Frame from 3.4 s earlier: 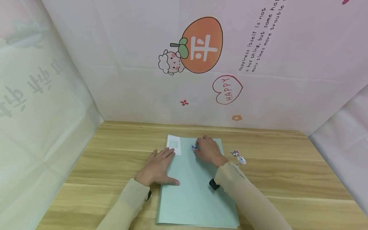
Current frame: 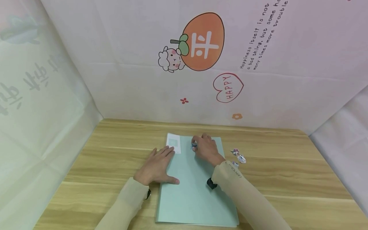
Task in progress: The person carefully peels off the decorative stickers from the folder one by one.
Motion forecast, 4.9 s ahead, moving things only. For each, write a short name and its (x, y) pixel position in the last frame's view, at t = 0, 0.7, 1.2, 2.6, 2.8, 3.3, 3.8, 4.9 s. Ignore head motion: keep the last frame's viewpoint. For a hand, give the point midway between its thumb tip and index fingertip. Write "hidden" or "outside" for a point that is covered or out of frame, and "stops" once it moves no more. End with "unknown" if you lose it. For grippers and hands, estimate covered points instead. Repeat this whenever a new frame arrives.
blue and white cartoon sticker: (194, 145) (195, 144) (194, 147) (195, 147) (195, 148) (195, 149) (201, 151) (233, 163)
right hand: (196, 146) (195, 146) (197, 148) (198, 148) (199, 149) (200, 150) (207, 152) (238, 165)

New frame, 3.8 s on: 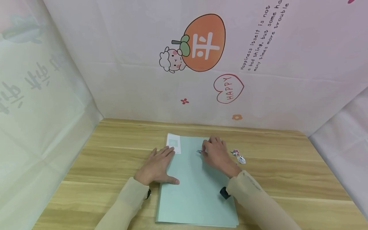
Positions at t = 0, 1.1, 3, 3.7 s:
blue and white cartoon sticker: (201, 151) (233, 164) (244, 173) hidden
right hand: (207, 153) (238, 165) (249, 169) (243, 160)

